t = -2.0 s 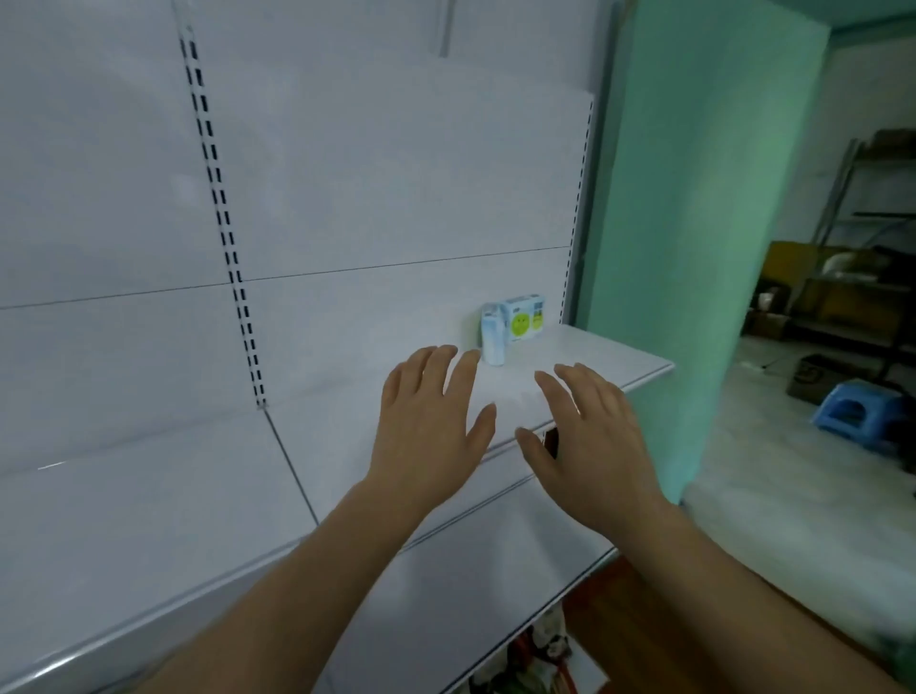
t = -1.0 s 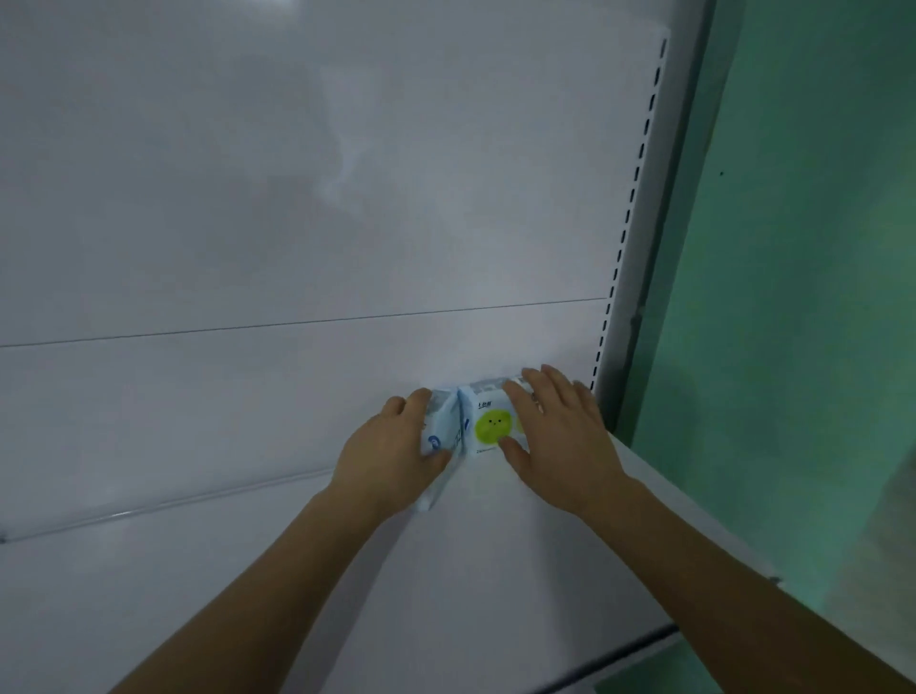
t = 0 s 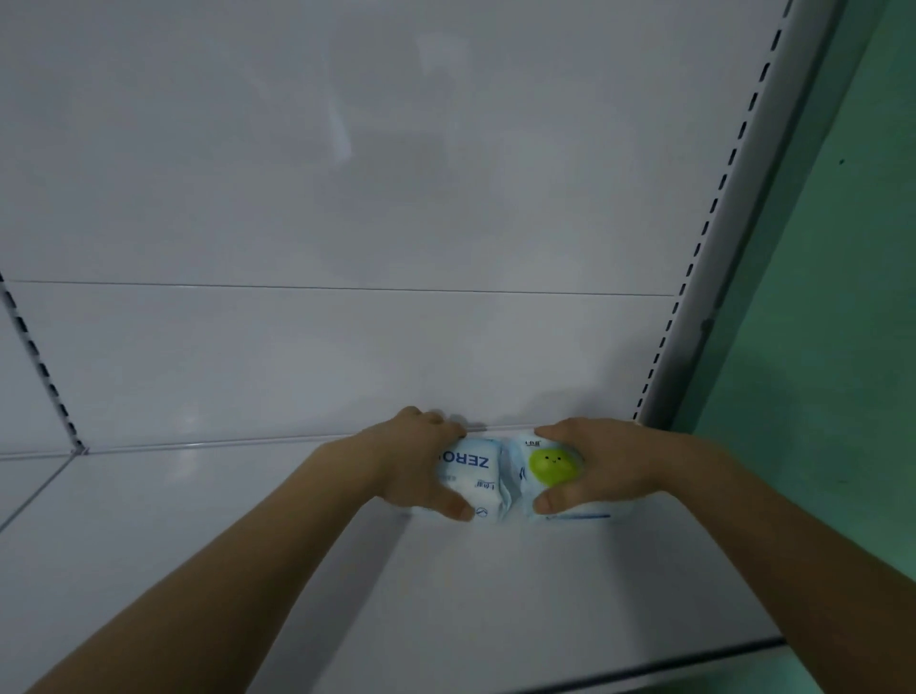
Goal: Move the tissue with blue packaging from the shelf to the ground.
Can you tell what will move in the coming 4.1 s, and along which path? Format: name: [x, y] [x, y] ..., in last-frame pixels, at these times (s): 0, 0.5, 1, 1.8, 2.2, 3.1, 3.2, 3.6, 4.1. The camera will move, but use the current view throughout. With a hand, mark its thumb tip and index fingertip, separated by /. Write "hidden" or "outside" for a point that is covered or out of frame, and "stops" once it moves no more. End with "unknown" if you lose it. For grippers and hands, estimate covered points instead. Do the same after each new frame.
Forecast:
blue tissue pack with ZERO lettering: [461, 477] [464, 485] [337, 478] hidden hidden hidden hidden hidden hidden
blue tissue pack with green smiley: [565, 477] [551, 478] [439, 445] outside hidden hidden hidden hidden outside
left hand: [474, 512]/[465, 440] [489, 523]/[477, 440] [380, 515]/[342, 403] unknown
right hand: [535, 506]/[533, 448] [533, 523]/[518, 465] [429, 496]/[392, 395] unknown

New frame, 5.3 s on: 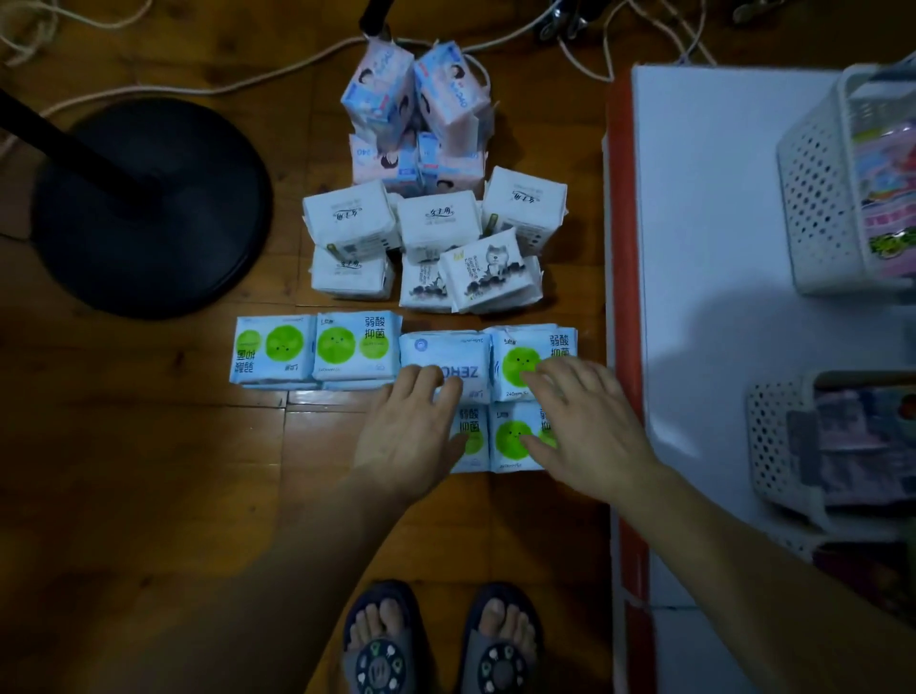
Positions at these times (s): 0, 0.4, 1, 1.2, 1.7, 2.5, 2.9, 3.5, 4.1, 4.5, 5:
blue tissue pack with green smiley: [449, 438] [449, 438] [447, 444] [447, 446] [415, 474] hidden hidden hidden hidden hidden hidden
blue tissue pack with green smiley: [530, 436] [530, 436] [524, 442] [524, 444] [565, 469] hidden hidden hidden hidden hidden hidden
left hand: [465, 437]/[451, 386] [463, 485]/[451, 433] [444, 482]/[447, 423] [448, 483]/[453, 423] [417, 535]/[423, 395] unknown
right hand: [523, 437]/[529, 376] [508, 488]/[516, 424] [525, 476]/[524, 434] [530, 475]/[522, 436] [570, 534]/[545, 412] unknown

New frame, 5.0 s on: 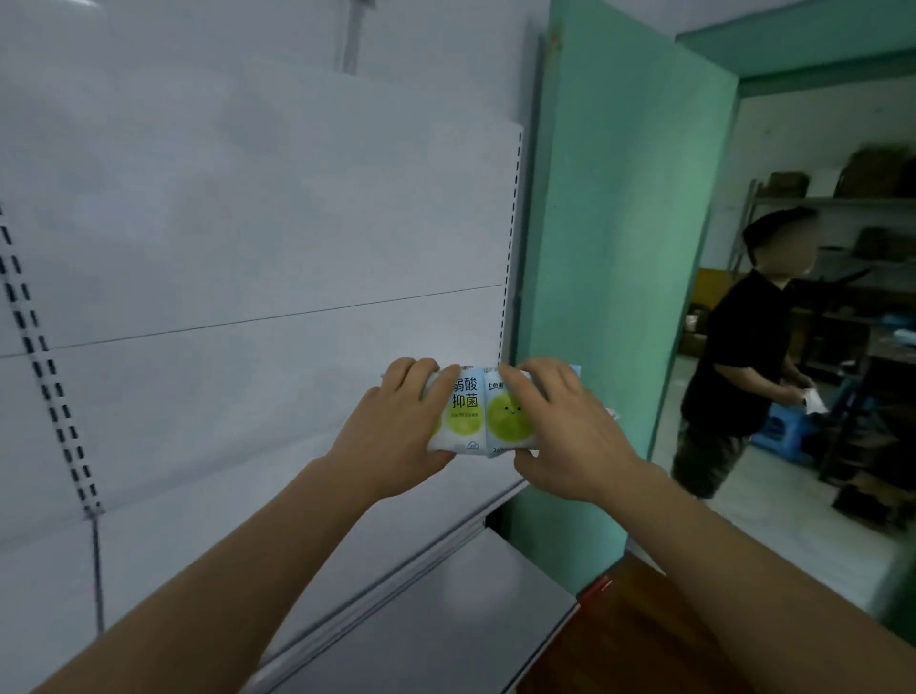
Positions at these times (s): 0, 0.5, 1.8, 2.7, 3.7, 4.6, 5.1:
blue tissue pack with green smiley: [444, 409] [486, 367] [474, 356] [505, 356] hidden hidden hidden
blue tissue pack with green smiley: [527, 409] [538, 364] [508, 348] [545, 344] hidden hidden hidden
left hand: [455, 451]/[452, 372] [477, 407]/[478, 349] [460, 389]/[447, 346] [398, 435]/[345, 400] unknown
right hand: [519, 452]/[506, 366] [531, 393]/[517, 340] [499, 380]/[480, 340] [425, 419]/[388, 371] unknown

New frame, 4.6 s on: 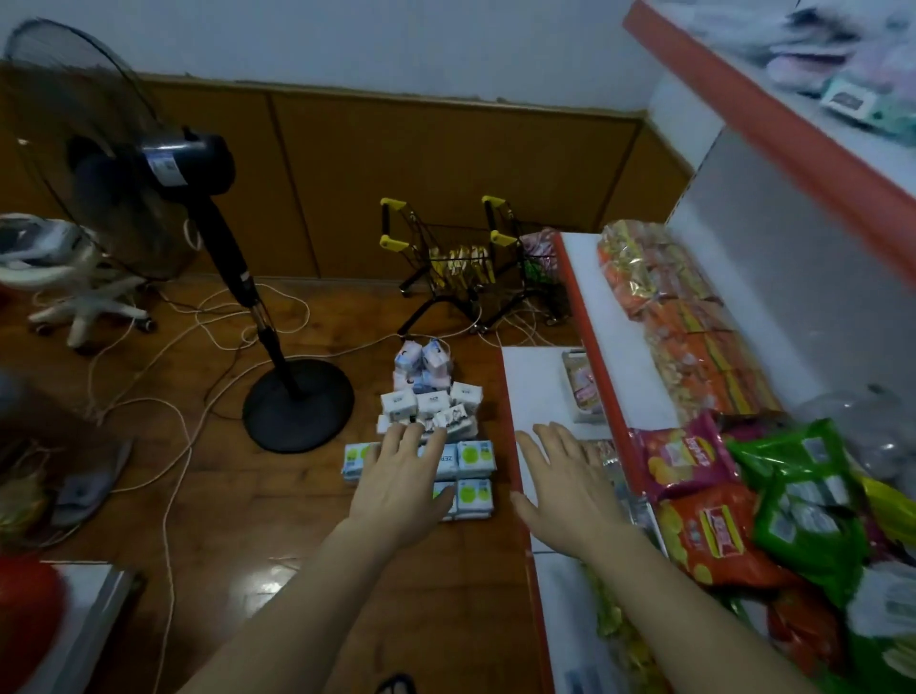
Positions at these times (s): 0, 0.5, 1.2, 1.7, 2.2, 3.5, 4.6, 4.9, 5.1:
blue tissue pack with green smiley: [442, 498] [442, 498] [442, 498] [439, 499] [437, 503] [455, 224] outside outside outside
blue tissue pack with green smiley: [474, 495] [474, 495] [474, 495] [474, 497] [472, 500] [516, 227] outside outside hidden
left hand: [458, 477]/[443, 419] [458, 458]/[446, 427] [445, 505]/[437, 484] [439, 513]/[439, 487] [439, 520]/[439, 485] [462, 250]/[457, 179] outside outside unknown
right hand: [508, 482]/[519, 423] [489, 456]/[492, 425] [466, 505]/[469, 478] [467, 515]/[470, 492] [475, 516]/[471, 497] [510, 251]/[505, 193] [773, 3]/outside outside unknown

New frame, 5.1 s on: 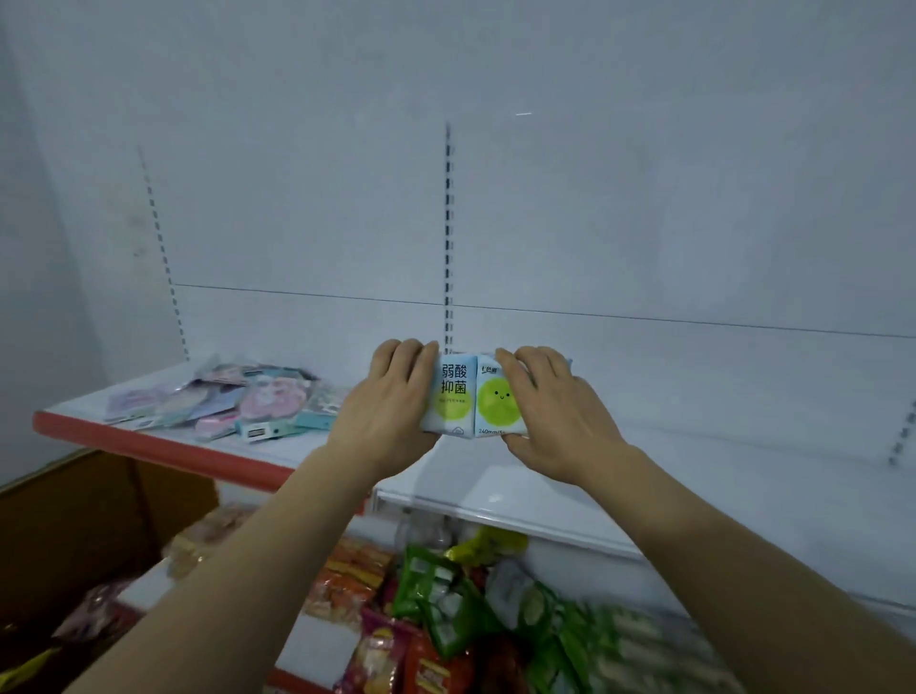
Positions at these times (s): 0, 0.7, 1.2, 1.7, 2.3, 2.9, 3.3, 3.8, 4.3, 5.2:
blue tissue pack with green smiley: [435, 393] outside outside outside outside outside outside outside hidden hidden
blue tissue pack with green smiley: [517, 395] outside outside outside outside outside outside hidden hidden hidden
left hand: [441, 432]/[426, 352] outside outside outside outside outside outside outside outside outside
right hand: [504, 434]/[503, 352] outside outside outside outside outside outside outside outside outside

